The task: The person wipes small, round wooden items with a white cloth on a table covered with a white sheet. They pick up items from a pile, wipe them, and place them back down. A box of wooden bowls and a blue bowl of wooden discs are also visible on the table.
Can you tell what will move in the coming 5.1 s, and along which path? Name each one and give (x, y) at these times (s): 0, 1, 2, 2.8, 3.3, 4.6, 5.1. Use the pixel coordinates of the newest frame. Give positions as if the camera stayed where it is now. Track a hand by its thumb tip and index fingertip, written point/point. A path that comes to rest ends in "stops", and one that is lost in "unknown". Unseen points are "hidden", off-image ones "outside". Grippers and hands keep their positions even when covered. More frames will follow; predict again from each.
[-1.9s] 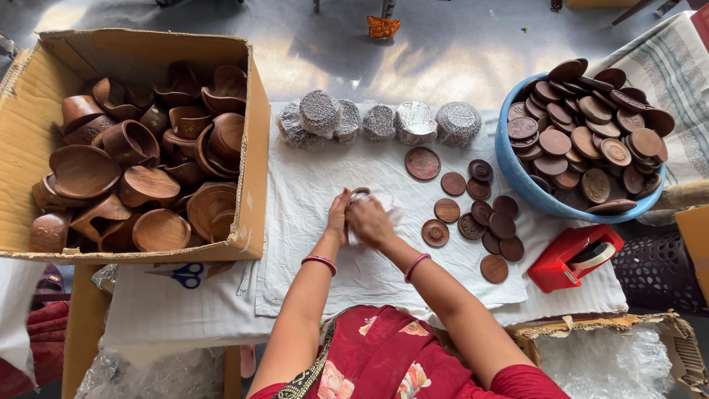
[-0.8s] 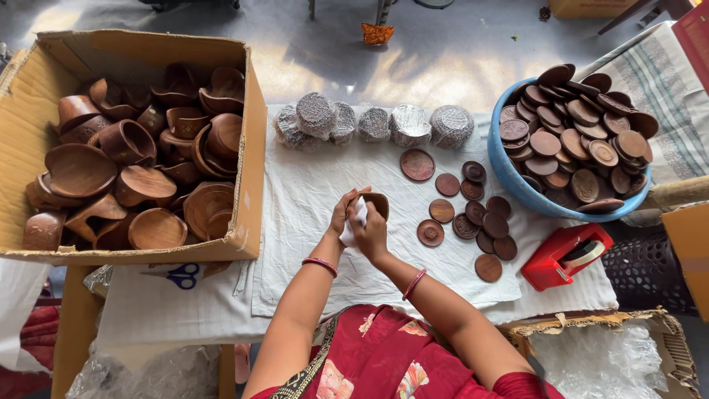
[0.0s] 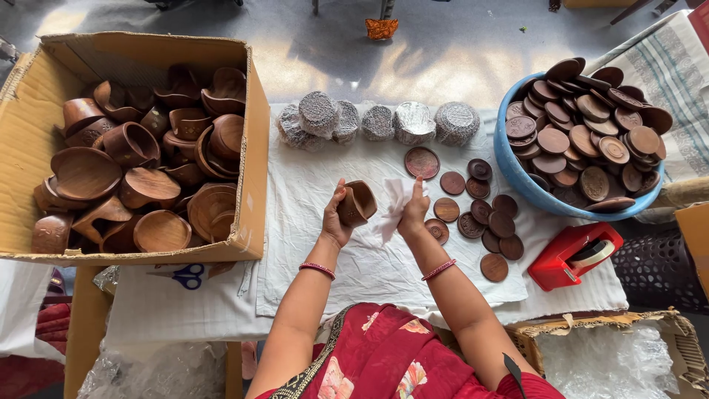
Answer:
wooden coaster holder: (357, 204) (365, 194) (358, 194) (353, 209) (357, 215) (349, 218) (356, 215)
white wiping cloth: (394, 206) (366, 222) (357, 201) (372, 176) (373, 212) (355, 214) (355, 222)
left hand: (344, 190)/(346, 178) (360, 185)/(376, 182) (342, 180)/(365, 184) (343, 184)/(357, 188) (343, 193)/(357, 198) (345, 188)/(359, 200) (350, 191)/(358, 204)
right hand: (420, 178)/(402, 186) (371, 184)/(366, 195) (349, 233)/(353, 199) (374, 203)/(376, 186) (375, 208)/(376, 206) (355, 213)/(351, 206) (366, 229)/(362, 227)

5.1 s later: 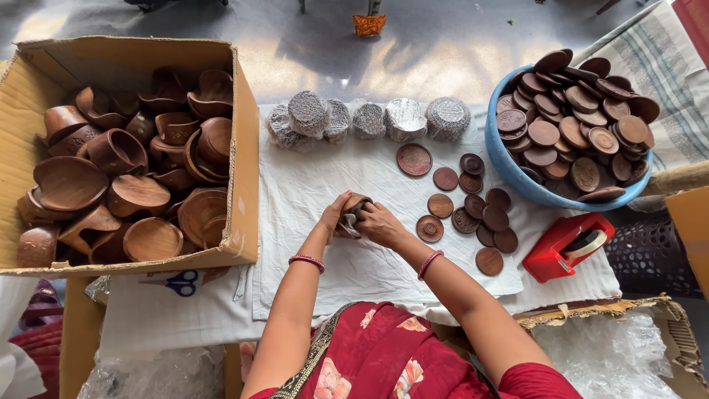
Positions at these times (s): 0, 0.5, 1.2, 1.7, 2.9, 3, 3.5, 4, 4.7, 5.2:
white wiping cloth: (352, 219) (351, 217) (355, 221) (348, 208) (380, 209) (372, 197) (357, 179) (354, 186) (343, 183) (343, 186)
left hand: (348, 189)/(355, 202) (350, 187)/(358, 201) (351, 188)/(359, 204) (340, 186)/(355, 199) (347, 201)/(354, 197) (338, 200)/(348, 194) stops
right hand: (364, 226)/(360, 224) (361, 221)/(359, 210) (365, 226)/(360, 221) (355, 220)/(352, 205) (389, 204)/(387, 197) (370, 210)/(373, 196) (348, 200)/(359, 176) (359, 178)/(365, 169) (348, 180)/(352, 164) (346, 178)/(354, 174)

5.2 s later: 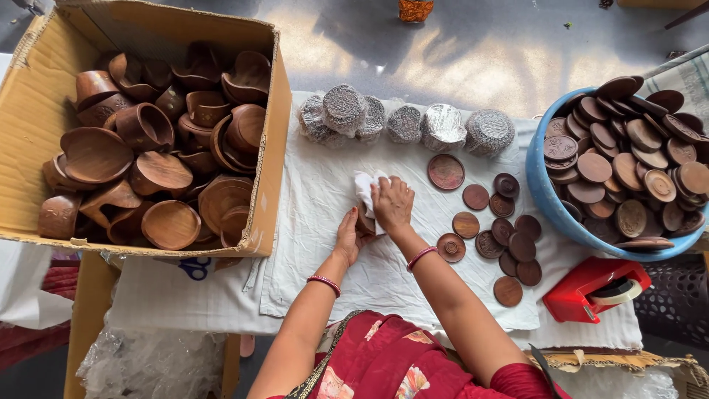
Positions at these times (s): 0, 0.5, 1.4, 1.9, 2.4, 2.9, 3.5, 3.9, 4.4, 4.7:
wooden coaster holder: (366, 218) (372, 218) (362, 225) (382, 218) (383, 218) (378, 215) (374, 217) (371, 219) (361, 227) (362, 225)
white wiping cloth: (366, 193) (375, 194) (344, 208) (344, 210) (343, 215) (348, 217) (351, 219) (377, 202) (352, 205) (367, 210)
left hand: (354, 207)/(363, 205) (352, 210)/(363, 207) (350, 208)/(358, 204) (349, 211)/(360, 207) (351, 212)/(361, 208) (327, 207)/(354, 204) (349, 212)/(363, 209) (355, 206)/(368, 206) (349, 208)/(362, 209) (354, 206)/(366, 204)
right hand: (371, 186)/(379, 181) (379, 185)/(387, 185) (350, 199)/(357, 195) (348, 208)/(355, 194) (350, 210)/(356, 200) (343, 217)/(352, 214) (356, 227)/(355, 203) (380, 195)/(386, 193) (352, 198)/(358, 194) (373, 208)/(378, 189)

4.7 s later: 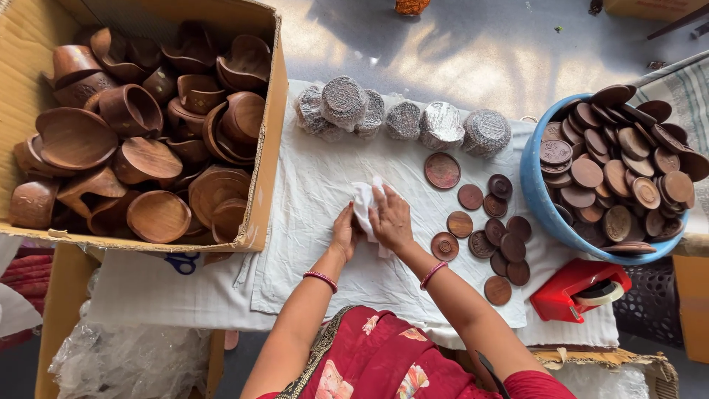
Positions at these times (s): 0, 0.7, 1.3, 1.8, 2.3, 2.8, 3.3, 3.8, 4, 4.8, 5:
wooden coaster holder: (358, 222) (358, 221) (361, 211) (362, 218) (376, 208) (373, 212) (371, 220) (366, 215) (373, 212) (406, 206) (412, 194)
white wiping cloth: (366, 207) (366, 208) (370, 193) (357, 193) (345, 212) (403, 198) (385, 195) (376, 193) (403, 206) (417, 223) (392, 211)
left hand: (351, 202)/(362, 201) (350, 200)/(362, 200) (344, 197)/(358, 197) (341, 200)/(360, 201) (324, 196)/(354, 195) (348, 198)/(360, 202) (357, 203)/(370, 206) (351, 201)/(366, 201) (358, 201)/(364, 198) (387, 201)/(398, 192) (411, 218)/(414, 202)
right hand: (372, 206)/(377, 187) (372, 209)/(377, 187) (373, 186)/(380, 185) (362, 182)/(369, 183) (349, 206)/(353, 195) (400, 194)/(405, 194) (386, 202)/(391, 189) (371, 200)/(375, 184) (416, 186)/(404, 185) (430, 183)/(397, 184) (428, 196)/(401, 187)

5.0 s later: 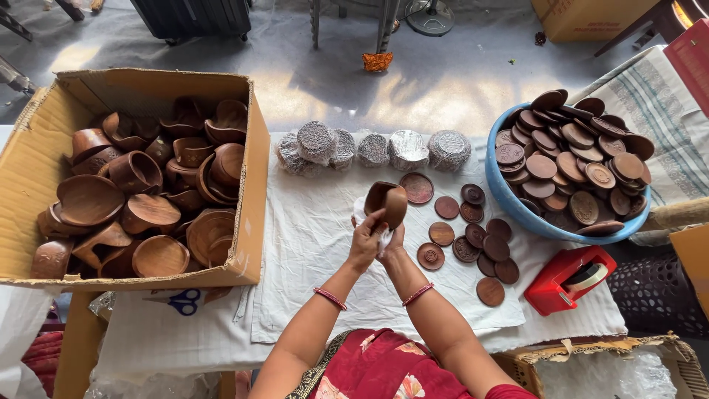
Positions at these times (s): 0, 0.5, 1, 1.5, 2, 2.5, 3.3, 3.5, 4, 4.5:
wooden coaster holder: (385, 205) (363, 229) (377, 232) (368, 224) (388, 220) (353, 204) (353, 222) (351, 223) (351, 222) (369, 220)
white wiping cloth: (372, 225) (371, 202) (381, 216) (375, 214) (370, 222) (369, 235) (349, 237) (346, 233) (348, 247) (365, 253)
left hand: (386, 225)/(387, 211) (346, 213)/(366, 208) (365, 216)/(379, 220) (329, 206)/(373, 202) (392, 230)/(389, 206) (347, 225)/(357, 219) (348, 241)/(326, 205) (344, 238)/(327, 205) (333, 235)/(331, 210) (356, 233)/(361, 208)
right hand: (401, 206)/(376, 202) (372, 212)/(370, 199) (384, 198)/(378, 203) (366, 239)/(371, 222) (385, 209)/(377, 208) (385, 204)/(394, 197) (351, 239)/(344, 237) (349, 230)/(345, 225) (342, 238)/(338, 233) (371, 235)/(370, 230)

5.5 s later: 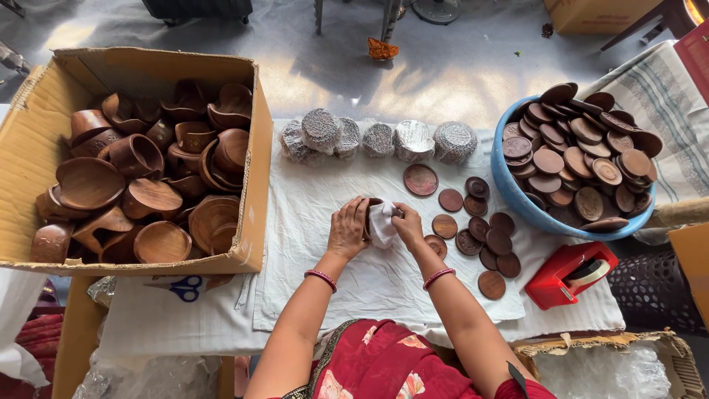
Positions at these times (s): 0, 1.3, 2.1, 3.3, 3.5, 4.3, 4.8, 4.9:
wooden coaster holder: (370, 219) (375, 221) (380, 235) (361, 223) (361, 229) (365, 226) stops
white wiping cloth: (382, 223) (379, 215) (381, 221) (365, 209) (362, 218) (356, 231) hidden hidden
left hand: (369, 240)/(367, 199) (366, 236)/(378, 204) (367, 236)/(363, 196) (369, 238)/(352, 200) (363, 242)/(350, 197) (367, 256)/(352, 200) (364, 247)/(348, 199) (360, 239)/(349, 199)
right hand: (399, 215)/(393, 202) (383, 210)/(387, 201) (389, 218)/(386, 210) (381, 219)/(371, 206) (357, 240)/(355, 237) (361, 244)/(352, 229) (356, 230)/(361, 224) (357, 233)/(365, 229)

